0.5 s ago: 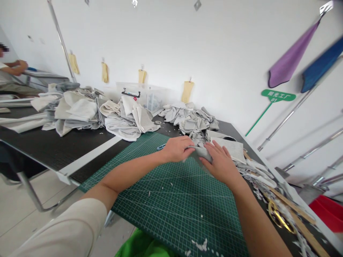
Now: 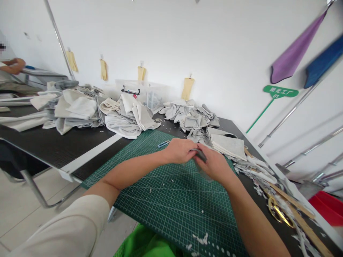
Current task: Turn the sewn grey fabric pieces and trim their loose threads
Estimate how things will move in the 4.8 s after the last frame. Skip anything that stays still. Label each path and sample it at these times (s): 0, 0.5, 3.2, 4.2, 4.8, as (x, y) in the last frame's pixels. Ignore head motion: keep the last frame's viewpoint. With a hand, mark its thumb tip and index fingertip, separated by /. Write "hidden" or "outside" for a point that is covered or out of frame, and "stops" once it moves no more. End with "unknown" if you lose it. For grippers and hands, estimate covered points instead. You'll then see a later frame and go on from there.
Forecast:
small folded grey fabric piece: (200, 156) (200, 153) (197, 145) (198, 156) (184, 145)
left hand: (196, 152)/(197, 151) (190, 137)/(190, 136) (183, 143)/(186, 143) (191, 150)/(192, 147) (175, 141)/(179, 138)

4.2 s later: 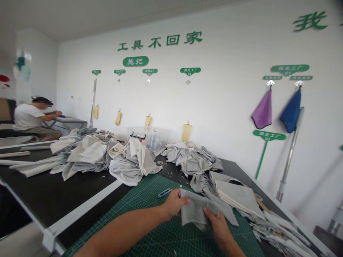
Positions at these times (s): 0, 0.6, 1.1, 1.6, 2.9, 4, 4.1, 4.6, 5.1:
small folded grey fabric piece: (197, 209) (180, 197) (157, 184) hidden (133, 153) stops
grey fabric piece with cream edges: (238, 197) (238, 197) (238, 197) (238, 197) (237, 197) (232, 187) (226, 192) (205, 213) (205, 208)
left hand: (191, 202)/(192, 199) (176, 190)/(179, 186) (154, 176)/(155, 173) unknown
right hand: (205, 207)/(200, 203) (205, 212)/(201, 211) (204, 211)/(201, 210) (205, 211)/(200, 211) (224, 201)/(224, 195) (242, 173)/(244, 172) (236, 177)/(238, 174) (210, 186)/(212, 179) (221, 188)/(220, 189)

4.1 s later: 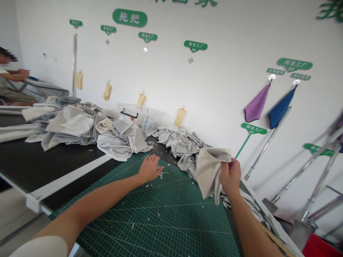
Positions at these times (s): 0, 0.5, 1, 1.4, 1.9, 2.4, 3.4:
grey fabric piece with cream edges: (211, 171) (191, 187) (191, 184) (193, 185) (190, 186) (194, 192) (189, 201)
left hand: (163, 167)/(161, 159) (195, 170)/(197, 163) (185, 152)/(187, 154) (178, 151)/(180, 157) (173, 159)/(176, 157) (179, 164)/(178, 160) (191, 179)/(189, 179)
right hand: (223, 160)/(225, 158) (201, 166)/(203, 160) (210, 168)/(208, 169) (221, 165)/(217, 168) (207, 171)/(205, 167) (209, 176)/(206, 169) (198, 181)/(198, 181)

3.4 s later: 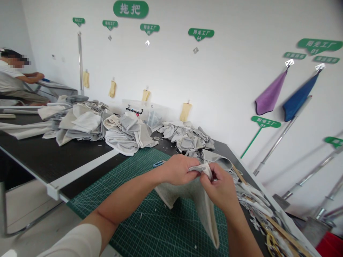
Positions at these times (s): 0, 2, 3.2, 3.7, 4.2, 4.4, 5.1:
grey fabric piece with cream edges: (196, 194) (200, 174) (199, 173) (203, 180) (198, 180) (201, 167) (204, 181)
left hand: (198, 173)/(195, 173) (181, 147)/(175, 146) (169, 143)/(172, 142) (166, 142)/(167, 142) (170, 143)/(172, 144) (170, 143)/(172, 142) (167, 140)/(167, 138)
right hand: (204, 174)/(205, 175) (241, 162)/(240, 162) (238, 164)/(239, 163) (258, 177)/(261, 174) (234, 175)/(236, 170) (240, 181)/(240, 175) (253, 179)/(260, 174)

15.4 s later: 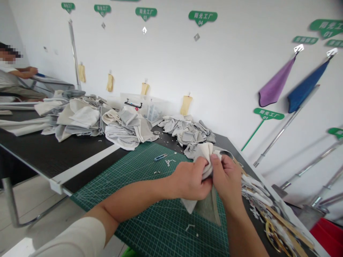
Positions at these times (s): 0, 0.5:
grey fabric piece with cream edges: (205, 178) (201, 164)
left hand: (211, 179)/(206, 167) (216, 200)/(207, 165)
right hand: (213, 156)/(213, 164) (206, 159)/(205, 162)

